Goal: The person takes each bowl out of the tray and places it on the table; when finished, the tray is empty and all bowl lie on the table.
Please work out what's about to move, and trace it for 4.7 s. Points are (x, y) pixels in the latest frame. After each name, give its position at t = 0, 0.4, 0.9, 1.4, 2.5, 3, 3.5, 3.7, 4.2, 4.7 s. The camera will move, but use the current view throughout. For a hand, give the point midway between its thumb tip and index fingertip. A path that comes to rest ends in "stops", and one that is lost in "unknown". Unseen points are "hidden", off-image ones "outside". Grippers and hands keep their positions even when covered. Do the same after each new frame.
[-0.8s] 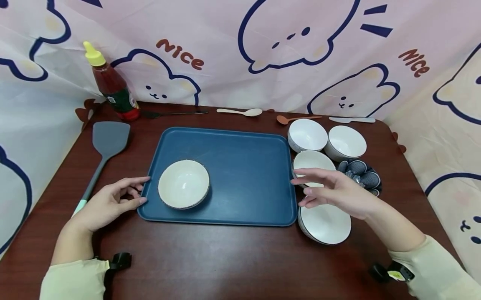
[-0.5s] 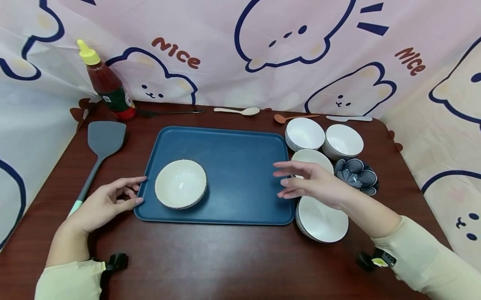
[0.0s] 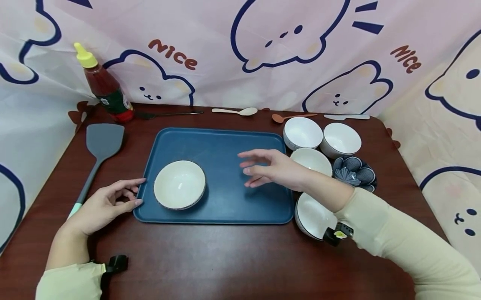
white ceramic bowl with brown rim: (180, 185) (180, 185) (179, 185) (183, 183) (252, 181) (297, 183) (338, 193) (350, 199) (377, 211) (382, 217)
right hand: (236, 163) (208, 163) (190, 172) (193, 170) (263, 169) (309, 171) (349, 181) (361, 187) (381, 196) (385, 202)

